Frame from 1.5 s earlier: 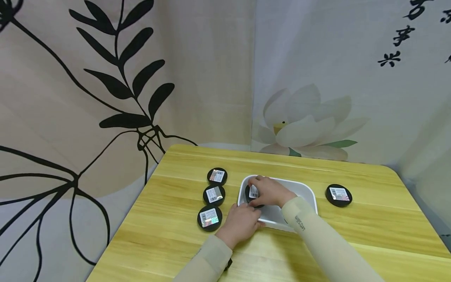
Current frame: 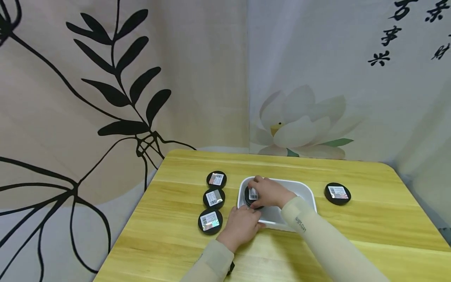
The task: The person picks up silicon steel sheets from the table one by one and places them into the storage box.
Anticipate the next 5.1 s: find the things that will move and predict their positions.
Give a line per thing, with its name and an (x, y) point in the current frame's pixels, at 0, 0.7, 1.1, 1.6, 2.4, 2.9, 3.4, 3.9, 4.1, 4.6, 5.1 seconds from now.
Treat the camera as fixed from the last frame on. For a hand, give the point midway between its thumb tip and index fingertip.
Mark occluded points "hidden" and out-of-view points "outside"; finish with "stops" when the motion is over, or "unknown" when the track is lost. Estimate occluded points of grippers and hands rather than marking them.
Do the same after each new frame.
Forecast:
right hand: (245, 198) (249, 190) (257, 192) (264, 192) (274, 195) (277, 199) (283, 200) (287, 197) (288, 196) (294, 188) (306, 187)

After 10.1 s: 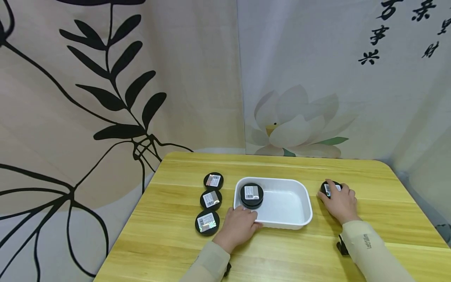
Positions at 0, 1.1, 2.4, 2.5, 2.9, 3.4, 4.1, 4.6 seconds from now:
black round steel sheet with barcode label: (332, 190) (322, 184) (306, 181) (303, 181) (291, 183) (286, 184) (272, 183) (262, 185)
right hand: (319, 185) (310, 180) (293, 179) (291, 180) (279, 183) (274, 184) (262, 183) (252, 187)

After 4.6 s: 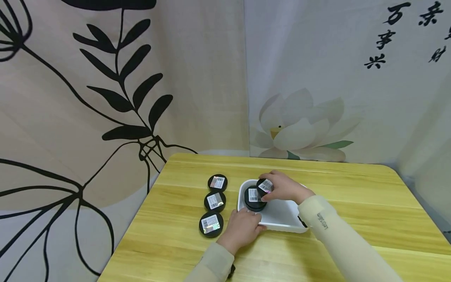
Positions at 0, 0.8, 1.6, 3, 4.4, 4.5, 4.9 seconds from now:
black round steel sheet with barcode label: (266, 187) (257, 191) stops
right hand: (256, 189) (248, 193) (245, 195) (249, 189) (259, 190) (261, 192) (263, 196)

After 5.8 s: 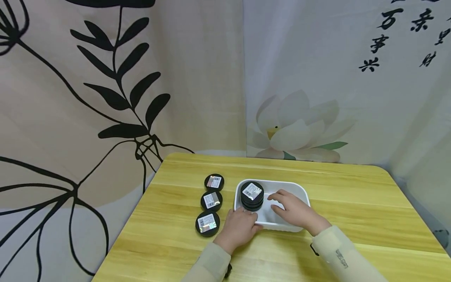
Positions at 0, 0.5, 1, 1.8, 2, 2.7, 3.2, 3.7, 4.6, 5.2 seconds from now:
left hand: (254, 226) (253, 226) (253, 226) (254, 226) (253, 226) (254, 226) (254, 226) (254, 223) (241, 217) (229, 213)
right hand: (266, 203) (271, 208) (275, 215) (282, 222) (283, 225) (294, 228) (292, 232) stops

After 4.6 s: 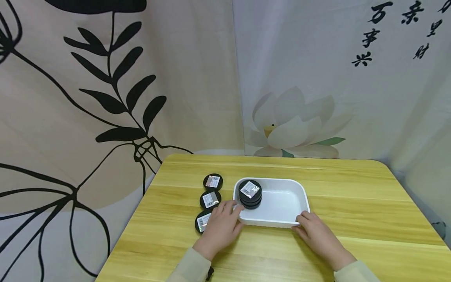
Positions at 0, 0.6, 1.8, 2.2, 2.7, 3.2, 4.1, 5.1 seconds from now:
left hand: (239, 215) (227, 211) (214, 217) (214, 217) (214, 217) (214, 218) (213, 219) (213, 222)

